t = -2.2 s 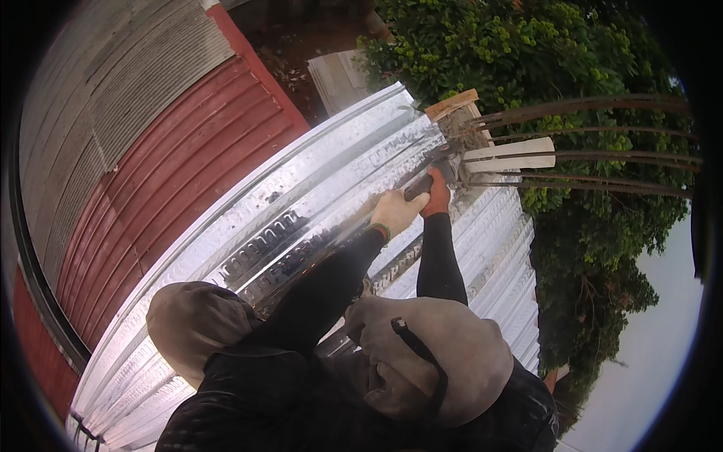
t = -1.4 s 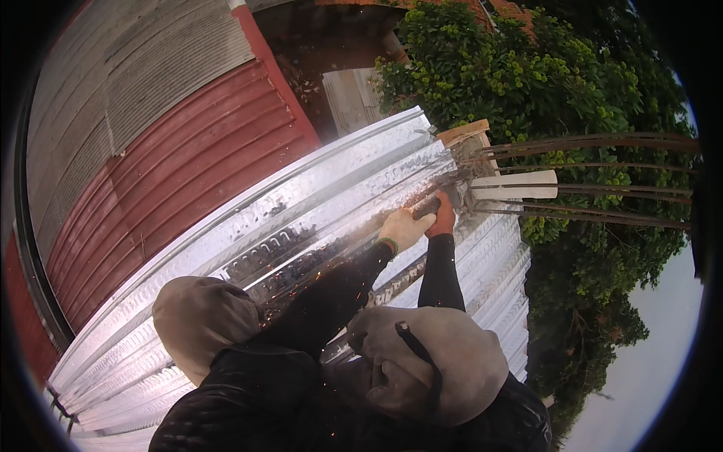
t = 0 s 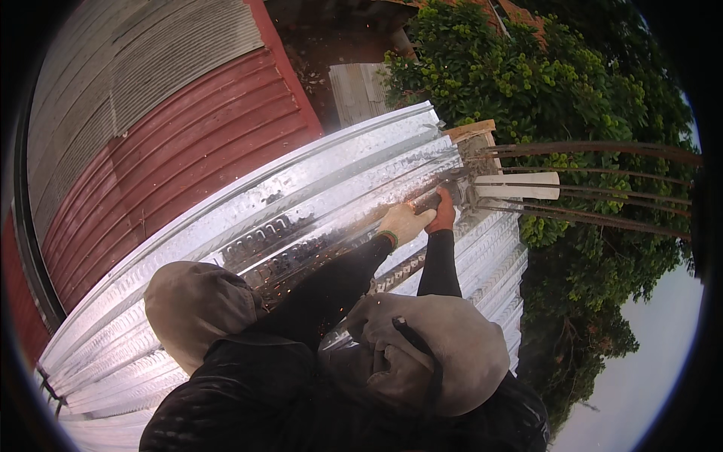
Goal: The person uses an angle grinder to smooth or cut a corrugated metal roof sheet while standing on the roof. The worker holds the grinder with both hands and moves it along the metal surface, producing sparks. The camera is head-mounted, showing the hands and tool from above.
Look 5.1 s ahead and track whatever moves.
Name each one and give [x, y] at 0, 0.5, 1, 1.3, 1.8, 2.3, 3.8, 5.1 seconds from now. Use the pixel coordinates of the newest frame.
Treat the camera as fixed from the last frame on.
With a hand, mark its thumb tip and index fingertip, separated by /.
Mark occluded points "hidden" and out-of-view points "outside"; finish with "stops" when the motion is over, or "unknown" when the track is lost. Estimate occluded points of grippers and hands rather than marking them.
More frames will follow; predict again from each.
dark gray corded angle grinder: [433, 198] [432, 199] [429, 199] [430, 202] [439, 199] [436, 198] [425, 199] [425, 213]
left hand: [432, 212]/[412, 220] [430, 214]/[409, 222] [425, 216]/[403, 224] [425, 218]/[404, 224] [435, 214]/[410, 218] [435, 213]/[409, 219] [423, 216]/[410, 215] [421, 232]/[397, 235]
right hand: [438, 186]/[434, 186] [438, 187]/[434, 188] [434, 187]/[430, 189] [434, 189]/[429, 191] [441, 187]/[437, 191] [438, 187]/[433, 190] [430, 189]/[425, 189] [429, 200]/[423, 203]

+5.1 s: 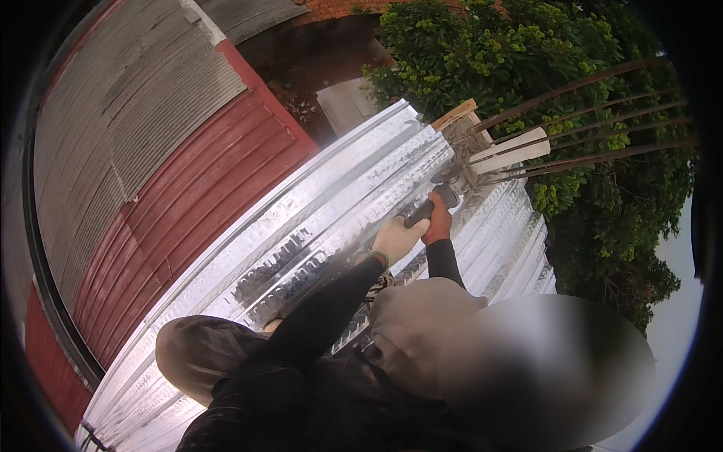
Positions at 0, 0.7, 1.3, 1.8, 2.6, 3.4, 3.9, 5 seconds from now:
dark gray corded angle grinder: [429, 205] [431, 205] [431, 212] [436, 172] [446, 232] [425, 221] [430, 210] [427, 206]
left hand: [427, 222]/[407, 232] [434, 223]/[410, 233] [405, 270]/[392, 270] [252, 365]/[248, 360] [218, 322]/[199, 301] [180, 311]/[162, 301] [171, 304]/[155, 299] [172, 306]/[157, 301]
right hand: [431, 192]/[427, 197] [433, 193]/[427, 198] [437, 195]/[430, 198] [419, 183]/[412, 194] [455, 210]/[451, 210] [428, 200]/[426, 206] [431, 190]/[430, 194] [428, 186]/[427, 190]

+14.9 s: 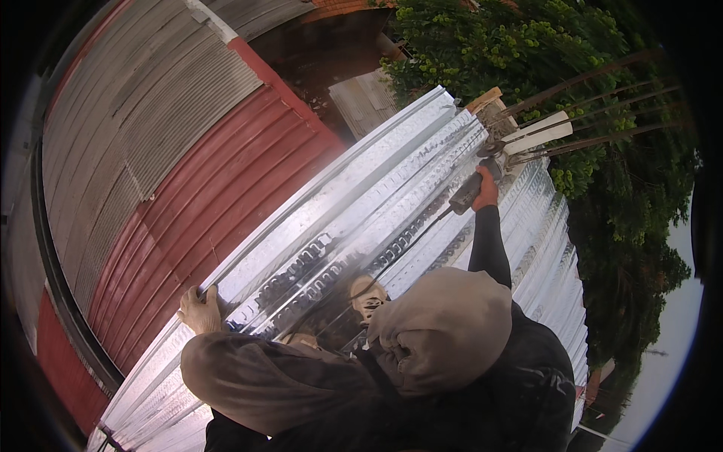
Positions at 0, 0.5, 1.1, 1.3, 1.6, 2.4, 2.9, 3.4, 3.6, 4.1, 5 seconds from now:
dark gray corded angle grinder: [472, 185] [460, 210] [430, 174] [419, 167] [408, 190] [475, 223] [442, 232] [454, 198] [452, 190] stops
left hand: [212, 290]/[195, 289] [208, 297]/[186, 289] [311, 364]/[292, 363] [307, 367]/[288, 366] [272, 372]/[256, 369] [249, 265]/[249, 226] [434, 253]/[416, 258] [451, 208]/[431, 224] [451, 200]/[433, 217] stops
right hand: [477, 164]/[474, 168] [467, 190]/[464, 191] [409, 163]/[403, 168] [405, 161]/[398, 168] [404, 159]/[395, 169] [484, 197]/[478, 196] [447, 213]/[443, 214] [454, 184]/[451, 187] [453, 177]/[451, 180] stops

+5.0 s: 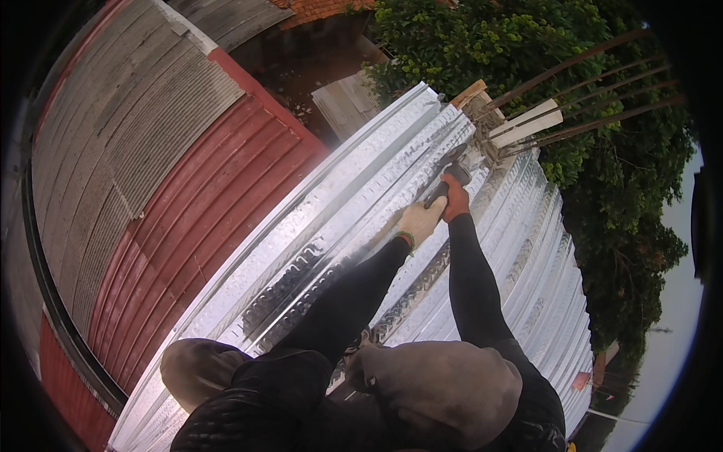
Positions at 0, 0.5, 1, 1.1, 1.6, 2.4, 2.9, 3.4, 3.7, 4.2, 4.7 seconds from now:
dark gray corded angle grinder: [443, 188] [440, 186] [441, 185] [440, 187] [440, 188] [433, 189] [431, 191] stops
left hand: [441, 197]/[426, 217] [440, 196]/[428, 214] [441, 196]/[431, 216] [442, 195]/[433, 216] [440, 198]/[437, 211] [431, 216]/[434, 206] [436, 204]/[429, 223] [433, 204]/[424, 230] stops

